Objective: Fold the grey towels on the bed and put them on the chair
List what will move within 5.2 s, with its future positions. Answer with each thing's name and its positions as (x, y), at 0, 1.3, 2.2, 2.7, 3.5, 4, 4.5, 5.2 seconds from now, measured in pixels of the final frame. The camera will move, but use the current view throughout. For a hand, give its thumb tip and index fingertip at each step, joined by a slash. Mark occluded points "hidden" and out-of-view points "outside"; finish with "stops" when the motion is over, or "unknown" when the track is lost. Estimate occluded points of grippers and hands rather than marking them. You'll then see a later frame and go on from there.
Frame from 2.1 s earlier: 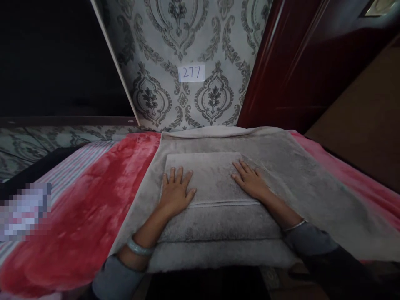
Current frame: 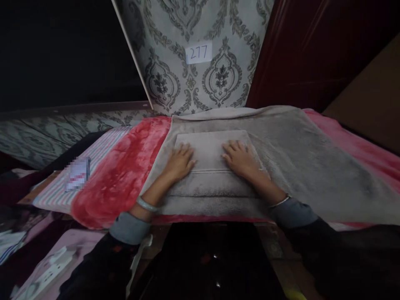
left hand: (194, 162)/(193, 150) (209, 201)/(212, 181) (194, 150)/(192, 137) (199, 144)/(195, 138) (217, 145)/(215, 139) (190, 144)/(185, 139) (179, 164)/(177, 154) (166, 176)/(180, 167)
right hand: (223, 156)/(222, 146) (216, 190)/(212, 175) (220, 149)/(219, 138) (211, 144)/(211, 138) (222, 141)/(218, 136) (222, 141)/(220, 136) (239, 171)/(234, 160) (272, 178)/(249, 164)

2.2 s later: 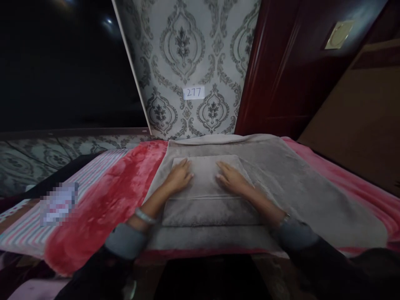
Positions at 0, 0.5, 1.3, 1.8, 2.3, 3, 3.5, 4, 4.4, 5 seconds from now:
folded grey towel: (208, 188) (208, 188) (208, 188) (208, 188) (208, 188) (212, 189) (214, 186) (216, 170) (209, 191) (207, 190)
left hand: (192, 174)/(190, 162) (196, 168)/(192, 162) (213, 169)/(211, 163) (188, 168)/(182, 163) (177, 189)/(174, 178) (163, 203)/(178, 192) (169, 190)/(177, 182) (170, 137)/(169, 144) unknown
right hand: (216, 174)/(214, 163) (207, 168)/(207, 162) (217, 166)/(214, 160) (217, 165)/(215, 160) (236, 196)/(230, 184) (267, 203)/(245, 188) (253, 185)/(243, 180) (253, 132)/(246, 138) (237, 167)/(235, 160) (215, 173)/(216, 166)

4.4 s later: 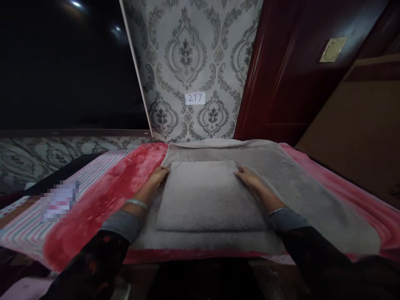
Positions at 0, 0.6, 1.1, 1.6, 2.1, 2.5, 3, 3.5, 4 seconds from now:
right hand: (235, 172)/(233, 165) (213, 177)/(214, 170) (213, 172)/(214, 164) (205, 180)/(207, 171) (216, 170)/(215, 164) (219, 173)/(218, 167) (221, 174)/(219, 168) (225, 181)/(222, 169) (224, 186)/(221, 176)

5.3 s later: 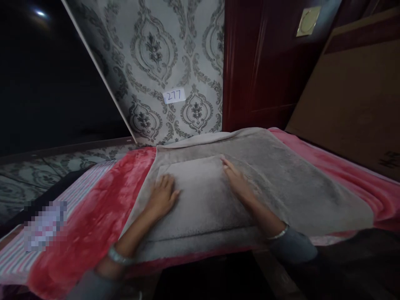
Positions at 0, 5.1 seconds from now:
left hand: (176, 191)/(173, 179) (161, 191)/(159, 197)
right hand: (223, 165)/(217, 158) (230, 172)/(233, 173)

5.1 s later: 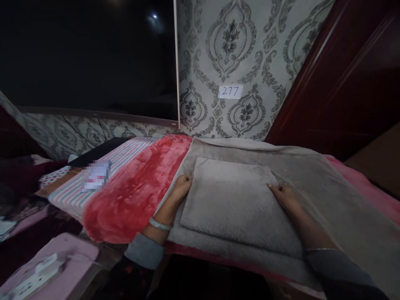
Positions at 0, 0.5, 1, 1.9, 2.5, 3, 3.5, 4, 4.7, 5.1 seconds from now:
folded grey towel: (233, 202) (234, 198) (244, 187) (247, 198) (249, 197) (248, 198) (247, 196) stops
left hand: (196, 179)/(192, 183) (201, 175)/(197, 175) (209, 172)/(204, 166) (213, 198)/(214, 185) (192, 181)/(192, 177) (201, 181)/(196, 184) (200, 183)/(196, 183) (198, 182)/(195, 182) (214, 192)/(217, 180) (222, 199)/(224, 187)
right hand: (268, 184)/(269, 186) (271, 188)/(265, 194) (275, 154)/(272, 152) (223, 191)/(221, 179) (224, 227)/(220, 203) (230, 225)/(220, 206) (233, 221)/(220, 207) (245, 228)/(228, 209) (217, 218)/(217, 199) (228, 201)/(222, 186)

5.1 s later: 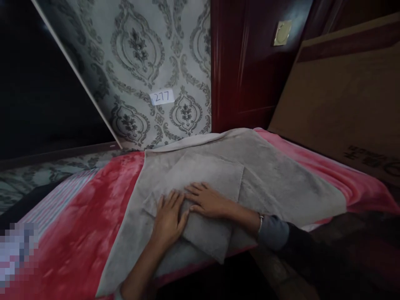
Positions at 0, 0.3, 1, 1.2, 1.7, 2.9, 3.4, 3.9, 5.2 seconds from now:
folded grey towel: (200, 197) (200, 197) (200, 197) (200, 197) (200, 197) (200, 197) (198, 202) (193, 203) (194, 191)
left hand: (184, 210)/(184, 195) (186, 215)/(189, 198) (181, 216)/(186, 199) (173, 211)/(175, 197) (171, 210)/(167, 198) (187, 214)/(190, 199) (188, 213)/(190, 201) (148, 214)/(143, 211) (147, 217)/(149, 207)
right hand: (188, 210)/(181, 196) (207, 172)/(203, 163) (197, 164)/(193, 159) (190, 164)/(187, 158) (183, 164)/(181, 158) (237, 191)/(235, 177) (228, 207)/(223, 199) (221, 213)/(219, 207) (221, 211)/(211, 211)

